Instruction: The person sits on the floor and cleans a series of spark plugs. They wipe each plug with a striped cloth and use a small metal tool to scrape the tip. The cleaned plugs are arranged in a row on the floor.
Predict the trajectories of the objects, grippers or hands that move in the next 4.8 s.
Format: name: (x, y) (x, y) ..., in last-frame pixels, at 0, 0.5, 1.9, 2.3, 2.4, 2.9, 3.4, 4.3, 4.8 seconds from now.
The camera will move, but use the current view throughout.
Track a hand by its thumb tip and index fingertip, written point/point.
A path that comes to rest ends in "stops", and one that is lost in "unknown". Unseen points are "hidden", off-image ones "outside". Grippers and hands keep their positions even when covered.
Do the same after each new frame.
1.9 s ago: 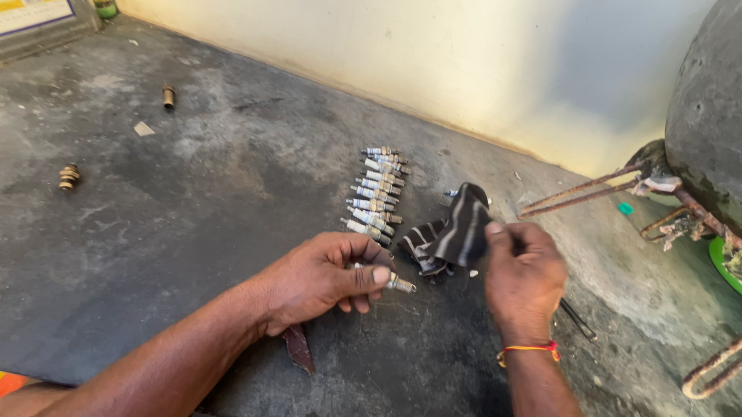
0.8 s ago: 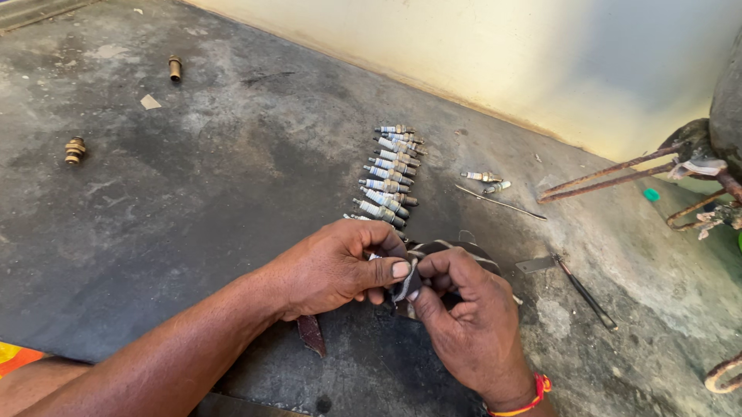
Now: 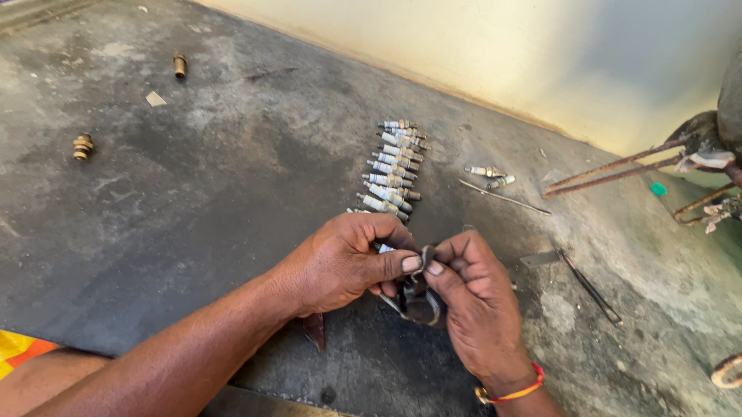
white ceramic spark plug: (388, 251) (401, 251) (400, 253) (387, 243) (388, 243) (393, 211) (364, 174) (405, 265) (413, 276)
dark striped cloth: (420, 290) (419, 291) (418, 292) (411, 286) (411, 286) (468, 250) (506, 267) (485, 233) (485, 233)
reddish sandpaper scrap: (314, 329) (314, 329) (314, 329) (314, 329) (314, 329) (314, 329) (314, 329) (424, 286) (475, 266)
left hand: (417, 261)/(416, 265) (416, 267)/(407, 248) (408, 270)/(411, 247) (415, 245)/(404, 263) (413, 249)/(406, 261) (396, 216)/(394, 210) (351, 170)/(371, 172) (410, 283)/(413, 258) (416, 298)/(426, 271)
right hand: (430, 263)/(433, 260) (431, 262)/(435, 252) (427, 260)/(433, 253) (419, 264)/(424, 260) (421, 264)/(425, 260) (511, 231)/(521, 230) (539, 227)/(572, 198) (331, 384)/(333, 373) (477, 263)/(475, 247)

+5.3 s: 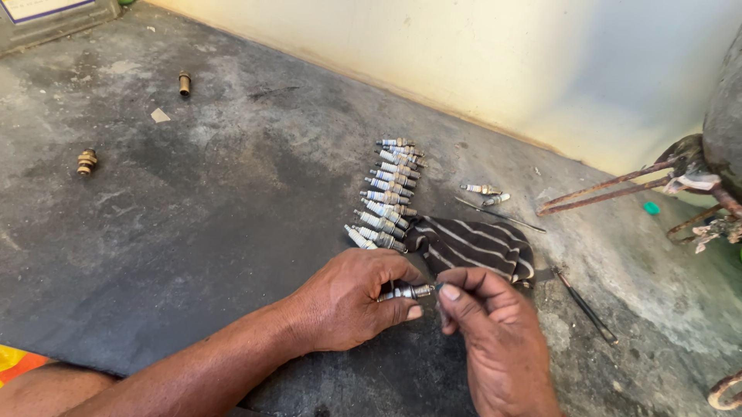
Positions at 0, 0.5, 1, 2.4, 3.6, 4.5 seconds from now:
white ceramic spark plug: (406, 292) (409, 302) (405, 301) (413, 299) (420, 309) (410, 300)
reddish sandpaper scrap: (442, 295) (435, 307) (429, 319) (443, 294) (458, 293) (431, 298)
left hand: (419, 316)/(416, 291) (420, 328)/(416, 305) (422, 324)/(409, 300) (427, 321)/(424, 296) (425, 318)/(425, 307) (415, 313)/(409, 294)
right hand: (445, 290)/(441, 280) (428, 273)/(429, 271) (426, 287)/(428, 283) (447, 260)/(452, 252) (463, 291)/(466, 272) (434, 289)/(434, 278)

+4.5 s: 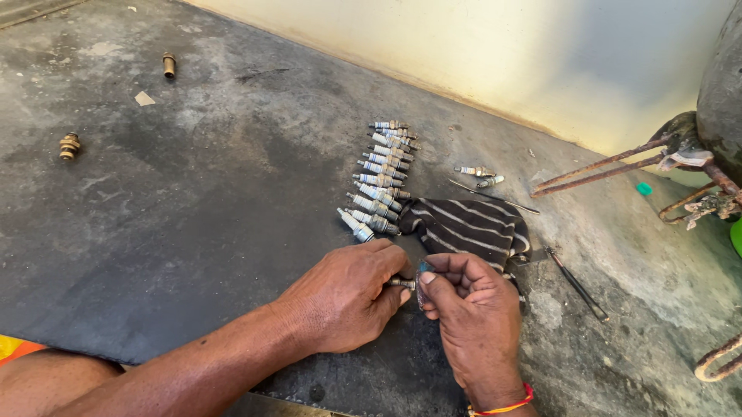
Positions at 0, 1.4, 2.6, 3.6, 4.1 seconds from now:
white ceramic spark plug: (401, 283) (392, 267) (393, 270) (393, 266) (386, 260)
reddish sandpaper scrap: (422, 280) (438, 276) (411, 278) (411, 278) (411, 296)
left hand: (406, 296)/(400, 277) (402, 278)/(392, 265) (396, 282)/(390, 270) (396, 272)/(392, 260) (398, 269)/(388, 259)
right hand: (425, 272)/(426, 262) (434, 289)/(434, 259) (413, 260)/(408, 266) (415, 259)/(410, 265) (414, 273)/(411, 281)

